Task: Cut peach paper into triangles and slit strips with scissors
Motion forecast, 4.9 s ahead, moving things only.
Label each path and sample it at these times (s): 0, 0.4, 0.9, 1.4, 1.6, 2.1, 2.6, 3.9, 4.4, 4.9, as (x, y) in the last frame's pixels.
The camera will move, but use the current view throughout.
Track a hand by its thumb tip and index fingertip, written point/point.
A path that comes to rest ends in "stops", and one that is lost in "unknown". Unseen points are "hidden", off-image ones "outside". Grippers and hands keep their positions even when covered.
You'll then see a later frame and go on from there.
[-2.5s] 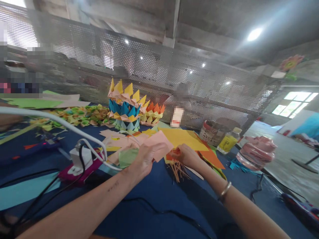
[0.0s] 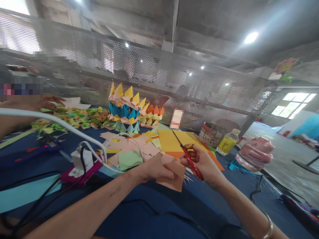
red and yellow scissors: (189, 159) (190, 167) (192, 165) (195, 161) (192, 163) (192, 163) hidden (189, 177) stops
stack of small peach papers: (172, 173) (171, 179) (173, 175) (173, 159) (170, 162) (168, 158) (162, 149) (163, 153) (163, 153) (166, 157)
left hand: (175, 178)/(182, 171) (173, 184)/(181, 180) (175, 179)/(178, 175) (178, 158)/(175, 151) (179, 160)/(177, 156) (176, 155)/(174, 153) (171, 147)/(168, 144) (172, 150)/(170, 147) (172, 150)/(169, 146) (175, 154)/(173, 150)
right hand: (178, 160)/(184, 150) (178, 173)/(186, 160) (180, 171)/(188, 158) (183, 159)/(191, 155) (180, 161)/(188, 158) (182, 158)/(187, 155) unknown

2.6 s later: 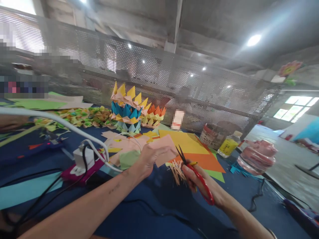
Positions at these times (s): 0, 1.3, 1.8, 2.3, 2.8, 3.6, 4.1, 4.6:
stack of small peach papers: (164, 150) (165, 153) (165, 154) (167, 158) (167, 158) (169, 163) (168, 164) (169, 167)
left hand: (173, 148)/(170, 145) (174, 151)/(172, 148) (174, 151)/(171, 147) (177, 155)/(175, 151) (175, 156)/(174, 151) (180, 160)/(177, 154) (180, 162)/(179, 156) (181, 164)/(179, 162)

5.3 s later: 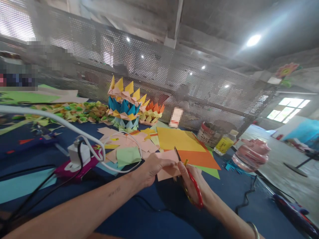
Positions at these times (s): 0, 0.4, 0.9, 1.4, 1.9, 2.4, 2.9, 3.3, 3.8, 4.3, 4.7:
red and yellow scissors: (188, 173) (188, 173) (189, 175) (190, 175) (209, 166) (219, 174) stops
stack of small peach papers: (167, 165) (168, 166) (166, 163) (163, 152) (163, 154) (167, 158) (168, 155) (171, 155) (172, 155) (169, 149) (169, 150)
left hand: (177, 163)/(176, 160) (176, 164)/(177, 162) (177, 161)/(175, 159) (169, 150)/(166, 148) (171, 152)/(168, 148) (176, 155)/(173, 153) (173, 149)/(171, 149) (167, 143)/(170, 147) (171, 148)/(171, 148) (167, 147)/(167, 146) (168, 147)/(167, 146)
right hand: (178, 165)/(181, 181) (180, 166)/(180, 179) (177, 163)/(179, 179) (181, 172)/(186, 167) (208, 162)/(209, 161) (184, 158)/(180, 165) (174, 159)/(174, 164) (177, 160)/(176, 165) (178, 159)/(176, 164) (177, 159)/(186, 171) (172, 169)/(179, 166)

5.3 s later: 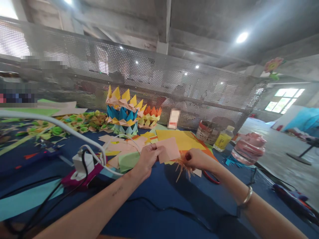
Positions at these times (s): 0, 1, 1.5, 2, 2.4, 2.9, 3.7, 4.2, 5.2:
stack of small peach papers: (168, 150) (168, 151) (168, 151) (168, 151) (168, 150) (166, 147) (168, 156) (173, 159) (172, 159)
left hand: (166, 148)/(167, 146) (166, 148)/(166, 147) (167, 148)/(166, 146) (166, 148)/(166, 146) (165, 148)/(166, 146) (164, 145)/(165, 144) (170, 154)/(169, 155) (170, 154)/(171, 158) (169, 153)/(163, 154)

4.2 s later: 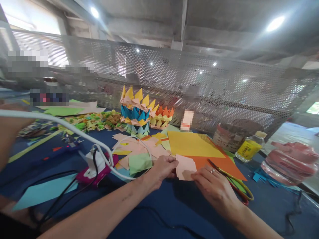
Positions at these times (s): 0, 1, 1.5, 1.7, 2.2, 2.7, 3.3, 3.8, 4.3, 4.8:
stack of small peach papers: (186, 167) (185, 167) (186, 173) (189, 179) (188, 177) (187, 173) (186, 173) (187, 177) (173, 146) (170, 142)
left hand: (182, 161)/(184, 166) (182, 159)/(174, 160) (186, 169)/(184, 157) (189, 174)/(191, 166) (185, 172)/(186, 165) (184, 169)/(185, 161) (184, 169)/(184, 162) (189, 172)/(186, 167) (174, 149)/(171, 143) (170, 144)/(167, 137)
right hand: (196, 176)/(192, 180) (199, 178)/(199, 188) (200, 167)/(200, 162) (201, 162)/(205, 173) (200, 163)/(202, 169) (201, 162)/(202, 162) (197, 167)/(198, 172) (198, 170)/(195, 171) (208, 176)/(206, 175) (209, 176)/(206, 180)

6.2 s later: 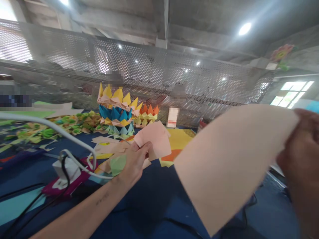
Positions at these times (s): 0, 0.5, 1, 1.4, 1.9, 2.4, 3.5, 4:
stack of small peach papers: (155, 140) (156, 140) (151, 137) (165, 148) (169, 155) (166, 157) (173, 163) (172, 160)
large peach paper sheet: hidden (232, 125) (206, 174) (203, 181) stops
small light green paper: (118, 165) (118, 165) (118, 165) (118, 165) (118, 165) (118, 165) (118, 165) (131, 148)
left hand: (155, 142)/(152, 136) (155, 143)/(153, 139) (152, 139)/(149, 132) (164, 148)/(163, 142) (169, 159)/(170, 152) (160, 155)/(159, 151) (159, 159)/(170, 155) (159, 153)/(168, 152)

